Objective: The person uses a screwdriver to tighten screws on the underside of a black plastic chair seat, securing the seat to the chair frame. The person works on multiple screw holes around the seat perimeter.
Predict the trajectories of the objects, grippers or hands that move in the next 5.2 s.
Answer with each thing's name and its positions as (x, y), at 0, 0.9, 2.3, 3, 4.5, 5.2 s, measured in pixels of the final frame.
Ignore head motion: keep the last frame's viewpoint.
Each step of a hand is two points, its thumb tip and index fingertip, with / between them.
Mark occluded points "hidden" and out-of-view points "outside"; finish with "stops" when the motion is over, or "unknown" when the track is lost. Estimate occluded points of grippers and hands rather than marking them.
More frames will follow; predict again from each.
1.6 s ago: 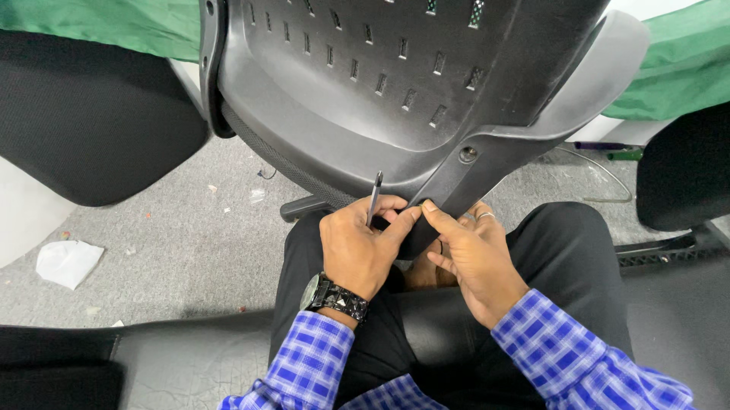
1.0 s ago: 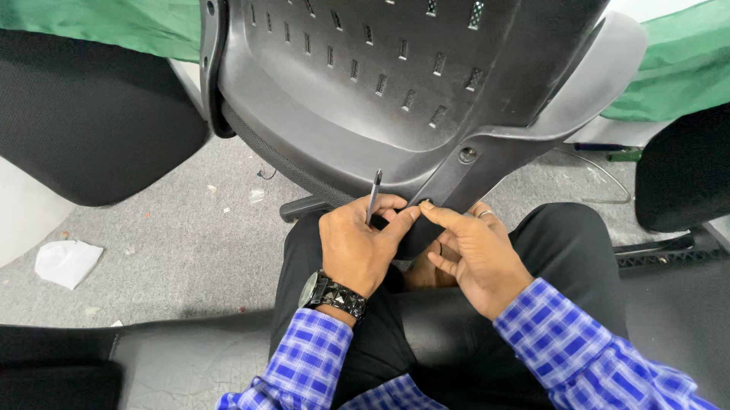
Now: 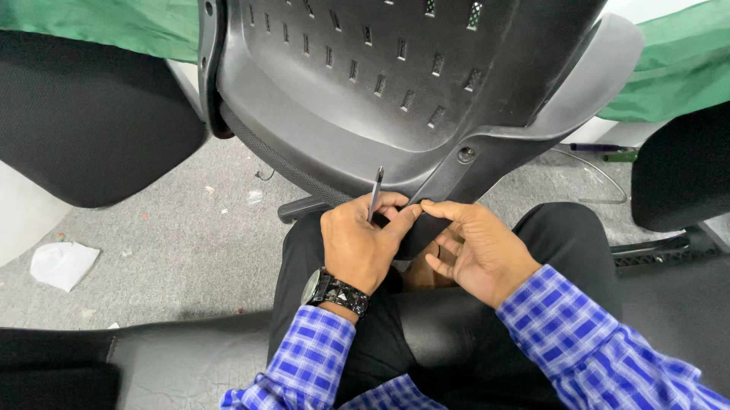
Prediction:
red and black screwdriver: (372, 213) (384, 210) (376, 226) (366, 270) (353, 260) (357, 256)
left hand: (416, 207)/(405, 200) (422, 203)/(408, 197) (358, 249)/(371, 279) (354, 298)/(351, 302) (349, 287)/(329, 283) (316, 242)/(328, 300)
right hand: (430, 203)/(428, 211) (446, 212)/(458, 216) (439, 222)/(441, 217) (470, 167)/(453, 177) (480, 155)/(444, 168) (480, 155)/(444, 170)

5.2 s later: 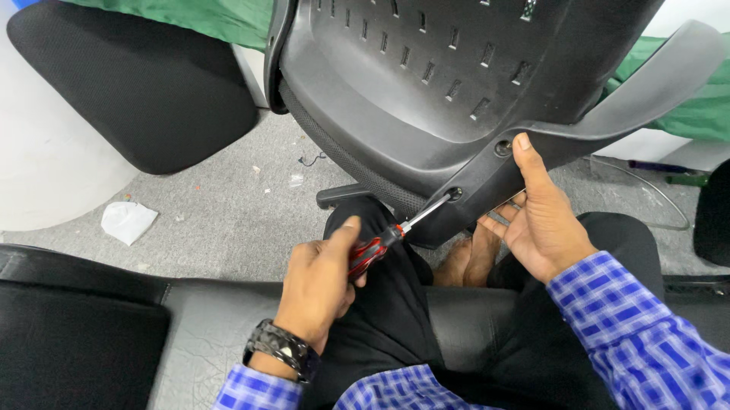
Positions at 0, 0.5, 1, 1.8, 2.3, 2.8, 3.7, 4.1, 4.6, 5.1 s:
red and black screwdriver: (392, 235) (390, 229) (397, 233) (401, 232) (408, 238) (406, 233) (409, 238) (417, 243) (406, 244) (399, 246)
left hand: (355, 217)/(361, 274) (377, 231)/(369, 244) (380, 235)/(382, 256) (405, 245)/(387, 230) (390, 227)/(404, 258) (404, 250)/(378, 274) (417, 248)/(389, 266) (404, 236)/(419, 273) (403, 247)/(402, 282) (402, 245)/(394, 299)
right hand: (526, 142)/(486, 159) (525, 141)/(487, 156) (527, 140)/(487, 158) (520, 142)/(485, 164) (524, 140)/(489, 164) (524, 139)/(488, 165) (523, 139)/(487, 166) (503, 160)/(495, 160) (507, 142)/(490, 155) (493, 147)/(495, 153)

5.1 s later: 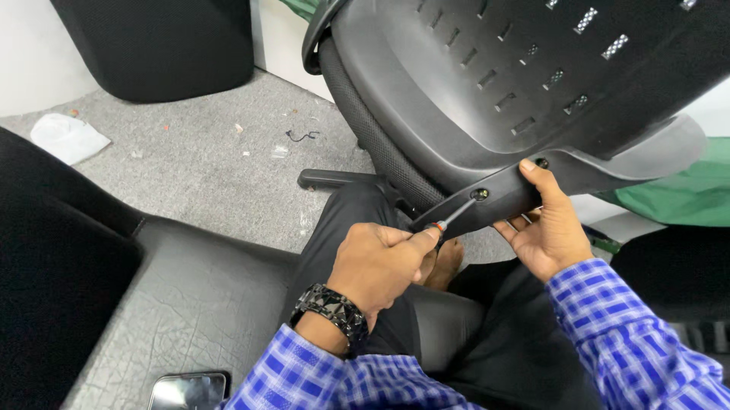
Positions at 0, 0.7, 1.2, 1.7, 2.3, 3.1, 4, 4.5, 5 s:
red and black screwdriver: (433, 230) (424, 224) (442, 210) (421, 212) (442, 209) (427, 223) (434, 221) (438, 223) (432, 230)
left hand: (435, 230)/(417, 279) (443, 238)/(403, 256) (436, 205)/(404, 216) (430, 217)/(418, 201) (421, 215)/(395, 222) (416, 208)/(400, 258) (437, 238)/(430, 210) (435, 230)/(422, 244) (424, 215)/(422, 255)

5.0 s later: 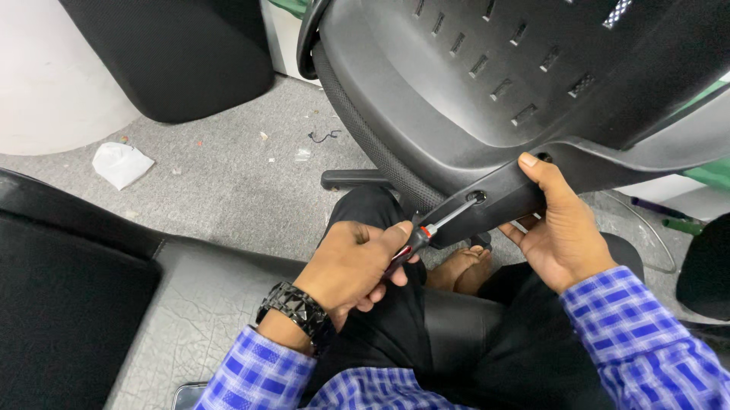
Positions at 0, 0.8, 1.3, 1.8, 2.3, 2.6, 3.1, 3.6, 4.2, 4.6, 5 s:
red and black screwdriver: (417, 238) (435, 247) (423, 235) (434, 238) (433, 229) (431, 226) (428, 234) (431, 228) (424, 231) (430, 239) (432, 234)
left hand: (409, 222)/(408, 264) (427, 233)/(437, 275) (438, 244)/(422, 247) (418, 226)/(432, 255) (440, 247)/(422, 245) (446, 230)/(435, 223) (439, 252)/(423, 249) (428, 229)/(406, 262) (436, 243)/(422, 253) (426, 227)/(422, 260) (440, 240)/(429, 239)

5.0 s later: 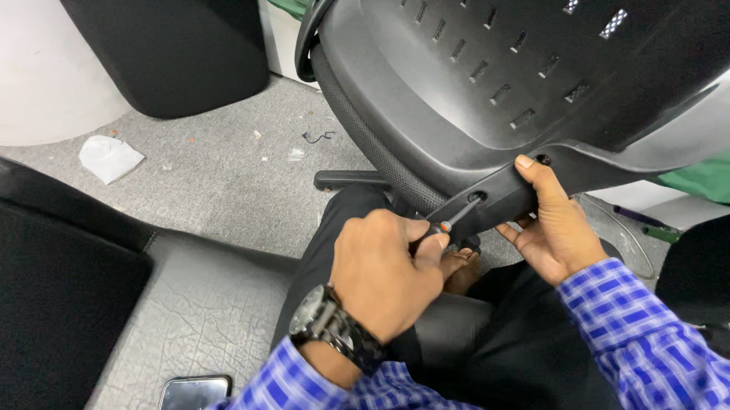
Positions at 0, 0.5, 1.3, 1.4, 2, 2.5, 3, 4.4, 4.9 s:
red and black screwdriver: (437, 231) (433, 237) (424, 235) (426, 236) (440, 225) (453, 228) (437, 237) (422, 224) (423, 228)
small metal screw: (480, 196) (478, 197) (477, 197) (477, 197) (481, 198) (481, 196) (476, 195) (452, 203) (445, 206)
left hand: (445, 236)/(433, 236) (424, 220)/(431, 247) (407, 213)/(416, 242) (409, 221)/(417, 241) (438, 233)/(428, 270) (454, 253)/(434, 243) (435, 227)/(437, 256) (419, 228)/(409, 259) (417, 250)/(413, 249)

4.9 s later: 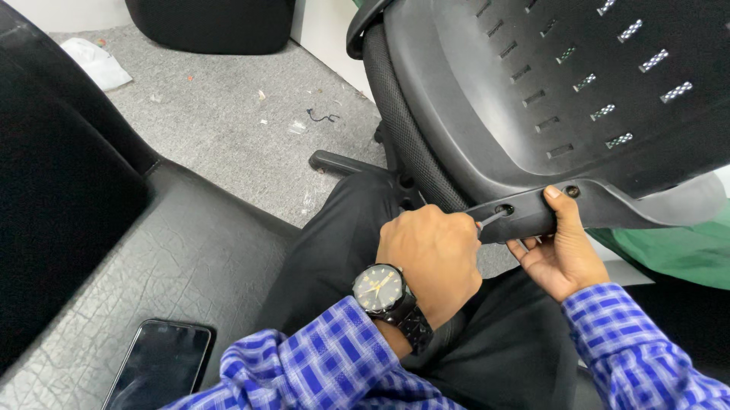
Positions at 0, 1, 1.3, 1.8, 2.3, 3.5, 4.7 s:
red and black screwdriver: (479, 224) (458, 225) (458, 227) (461, 226) (466, 229) (465, 233) (465, 242)
small metal screw: (508, 210) (507, 210) (509, 210) (521, 211) (527, 215) (524, 218) (528, 223)
left hand: (469, 243)/(462, 242) (467, 231)/(458, 230) (460, 245)/(461, 228) (463, 231)/(456, 233) (455, 218)/(448, 238) (455, 222)/(445, 240) (462, 241)/(450, 249)
right hand: (549, 189)/(531, 195) (548, 188)/(528, 194) (552, 188)/(531, 194) (559, 196)/(537, 199) (557, 205)/(545, 202) (552, 206)/(539, 199) (549, 213)/(537, 205)

